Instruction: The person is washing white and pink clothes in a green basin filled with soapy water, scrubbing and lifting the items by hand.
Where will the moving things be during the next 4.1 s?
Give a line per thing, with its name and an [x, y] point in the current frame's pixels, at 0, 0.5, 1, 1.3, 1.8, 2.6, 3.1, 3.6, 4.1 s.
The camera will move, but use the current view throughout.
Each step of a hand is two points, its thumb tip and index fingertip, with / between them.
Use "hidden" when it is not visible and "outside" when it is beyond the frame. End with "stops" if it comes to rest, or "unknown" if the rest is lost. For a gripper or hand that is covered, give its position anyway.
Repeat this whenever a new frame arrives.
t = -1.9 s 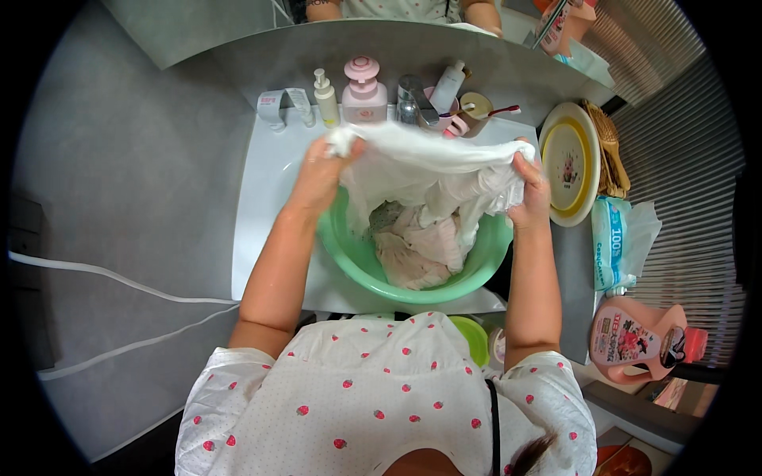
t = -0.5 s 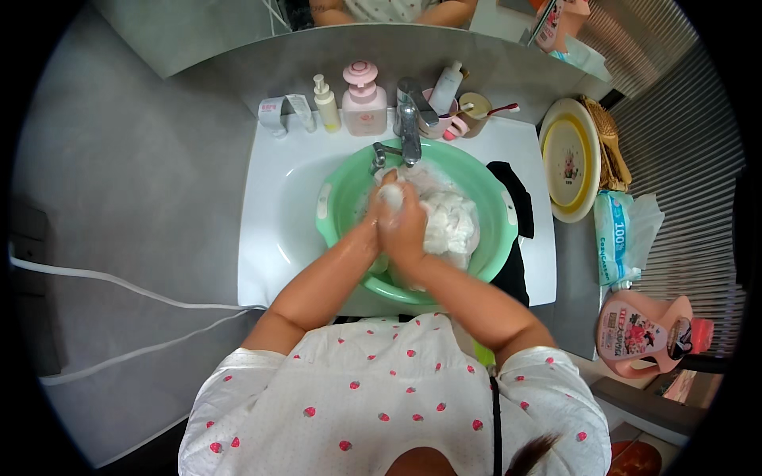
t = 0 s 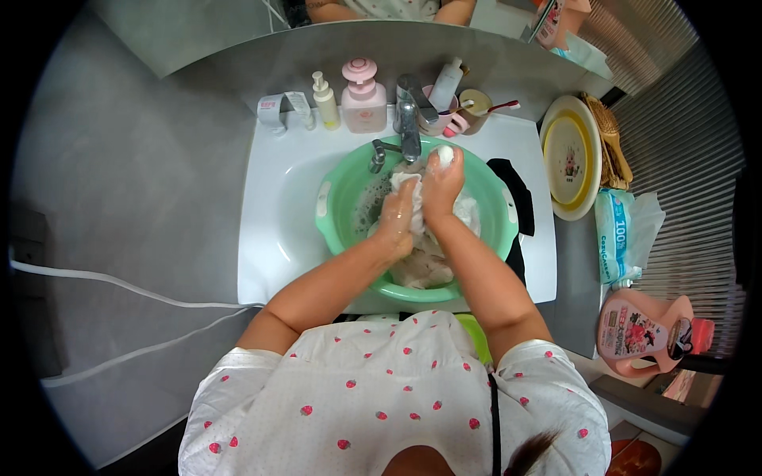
white garment with pink ruffles: [426, 205] [421, 198] [396, 218] [388, 212] [408, 205] [416, 203] [408, 205] [407, 214] [408, 215]
left hand: [410, 175]/[419, 181] [404, 184]/[401, 177] [389, 188]/[404, 179] [405, 183]/[413, 161] [359, 162]/[408, 165] [411, 186]/[404, 161] [380, 168]/[396, 167] [386, 196]/[403, 204] [395, 173]/[408, 179]
right hand: [424, 157]/[435, 152] [454, 151]/[462, 144] [382, 258]/[378, 232] [441, 181]/[435, 187] [403, 211]/[415, 186] [399, 184]/[402, 194] [424, 205]/[426, 207] [406, 177]/[413, 182] [399, 194]/[402, 200]

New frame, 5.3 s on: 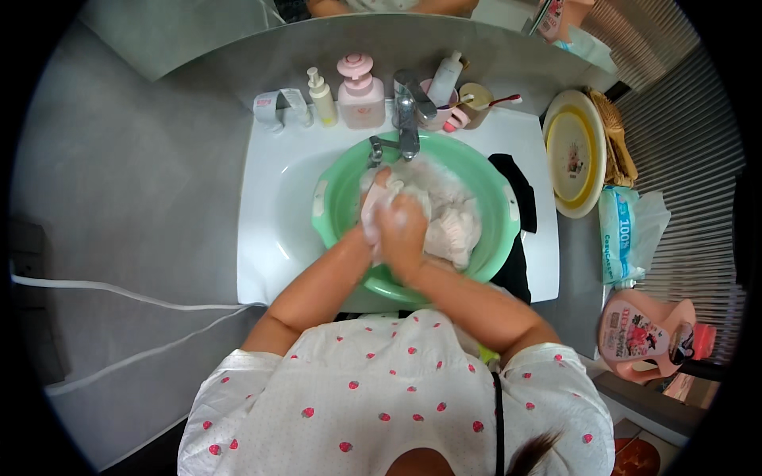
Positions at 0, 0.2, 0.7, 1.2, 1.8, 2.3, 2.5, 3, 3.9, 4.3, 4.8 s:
white garment with pink ruffles: [399, 212] [407, 204] [412, 201] [403, 196] [410, 212] [408, 203] [408, 202] [414, 208] [400, 194] [426, 192] [385, 207]
left hand: [393, 169]/[411, 180] [393, 170]/[406, 178] [376, 169]/[398, 166] [359, 167]/[382, 157] [395, 166]/[417, 173] [393, 158]/[408, 164] [401, 182]/[416, 186] [399, 168]/[418, 170] [361, 159]/[382, 148] [389, 190]/[415, 209] [381, 191]/[393, 192]
right hand: [382, 205]/[393, 213] [410, 179]/[419, 184] [453, 148]/[432, 158] [439, 192]/[432, 191] [400, 171]/[408, 180] [413, 183]/[407, 189] [420, 162]/[424, 168] [433, 152]/[427, 167] [427, 175]/[409, 184] [435, 181]/[443, 178] [383, 211]/[389, 207]

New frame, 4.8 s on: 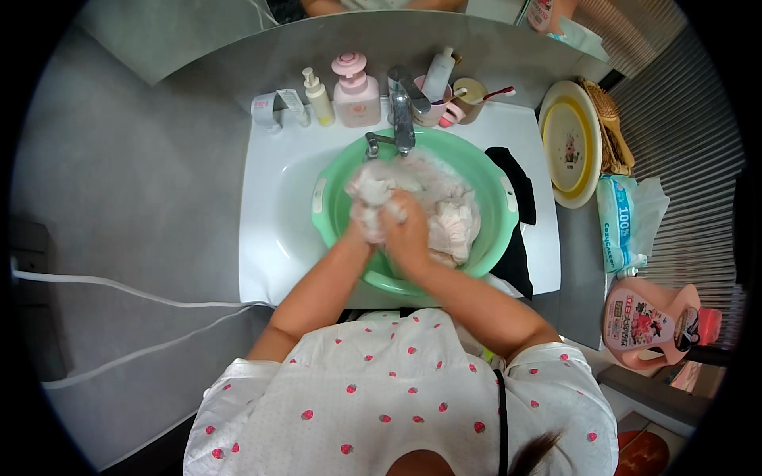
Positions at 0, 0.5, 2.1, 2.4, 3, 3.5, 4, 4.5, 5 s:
white garment with pink ruffles: [387, 202] [385, 195] [383, 205] [381, 207] [388, 202] [403, 205] [405, 185] [402, 170] [398, 203]
left hand: [383, 188]/[394, 188] [378, 179]/[391, 176] [383, 186]/[400, 190] [372, 193]/[386, 193] [399, 188]/[409, 192] [398, 200]/[406, 196] [411, 190]/[410, 160] [368, 153]/[362, 129] [399, 172]/[415, 175]
right hand: [385, 206]/[391, 202] [385, 175]/[388, 176] [382, 208]/[388, 205] [381, 204]/[388, 201] [405, 179]/[412, 181] [418, 167]/[424, 165] [423, 172]/[424, 145] [446, 167]/[442, 166] [386, 186]/[395, 176]

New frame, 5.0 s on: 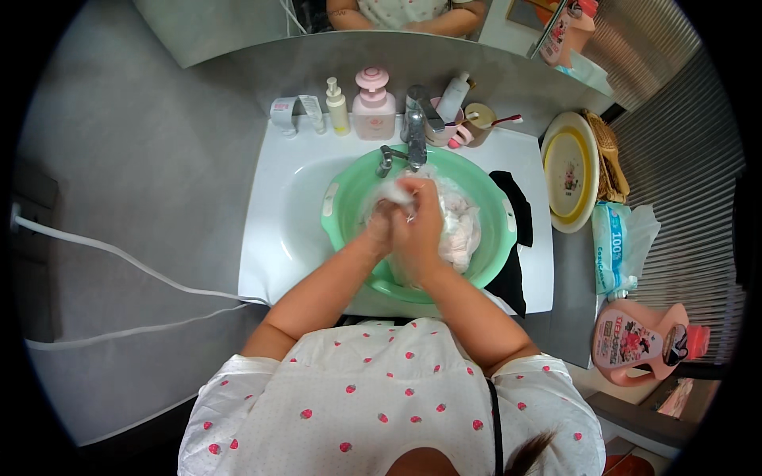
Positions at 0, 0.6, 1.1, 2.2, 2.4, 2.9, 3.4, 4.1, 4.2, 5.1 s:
white garment with pink ruffles: [402, 214] [410, 211] [412, 196] [407, 210] [381, 214] [398, 231] [405, 243] [406, 221] [405, 216] [392, 212]
left hand: [405, 185]/[419, 189] [399, 184]/[419, 184] [399, 187]/[392, 172] [398, 181]/[412, 177] [379, 182]/[392, 181] [383, 209]/[374, 190] [390, 227]/[387, 213] [398, 190]/[411, 194] [398, 189]/[410, 193] [398, 180]/[416, 185]
right hand: [394, 198]/[403, 188] [419, 159]/[422, 176] [435, 176]/[438, 175] [404, 179]/[410, 173] [378, 208]/[380, 202] [403, 206]/[405, 198] [408, 226]/[412, 224] [400, 186]/[403, 189] [390, 195]/[395, 199] [379, 193]/[385, 198]

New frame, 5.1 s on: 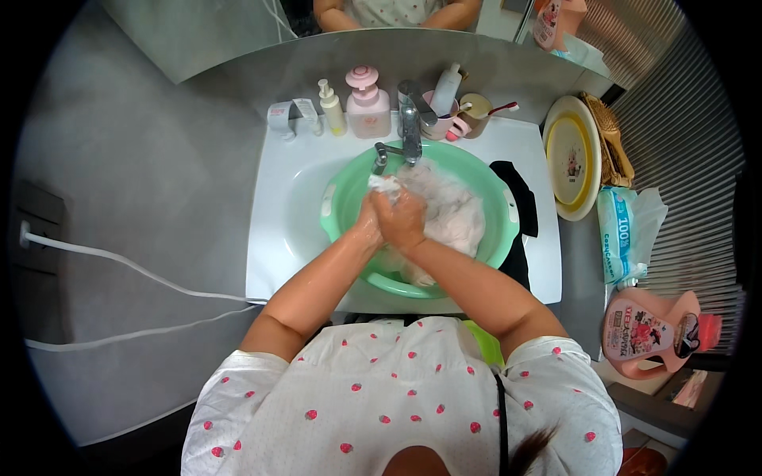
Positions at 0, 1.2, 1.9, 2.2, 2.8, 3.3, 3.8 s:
white garment with pink ruffles: [391, 208] [408, 243] [410, 210] [406, 208] [423, 205] [397, 201] [411, 205]
left hand: [395, 176]/[414, 180] [378, 239]/[381, 219] [411, 188]/[422, 190] [408, 176]/[418, 178] [417, 183]/[428, 184] [397, 157]/[403, 168] [372, 151]/[373, 151]
right hand: [377, 191]/[383, 195] [404, 223]/[406, 219] [405, 181]/[410, 183] [394, 188]/[399, 189] [425, 166]/[427, 164] [385, 190]/[393, 194] [429, 192]/[429, 167]

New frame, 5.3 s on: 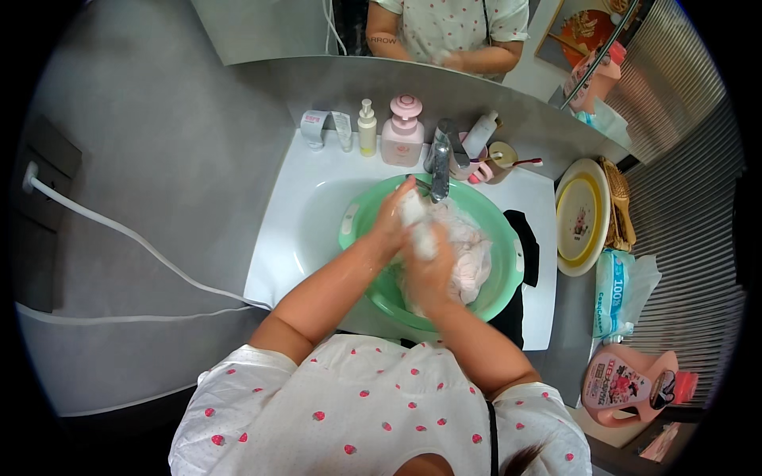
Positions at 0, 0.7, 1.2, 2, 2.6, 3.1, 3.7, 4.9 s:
white garment with pink ruffles: [419, 232] [446, 249] [417, 252] [404, 277] [431, 242] [423, 243] [429, 236] [431, 240]
left hand: [414, 181]/[420, 191] [444, 207]/[452, 212] [397, 210]/[392, 195] [393, 249]/[387, 240] [398, 224]/[397, 209] [424, 202]/[434, 219] [431, 207]/[439, 210] [420, 188]/[435, 202]
right hand: [420, 218]/[424, 224] [477, 191]/[479, 199] [427, 215]/[441, 207] [410, 250]/[413, 246] [468, 239]/[470, 224] [412, 226]/[422, 235] [429, 205]/[434, 222] [426, 225]/[438, 199]

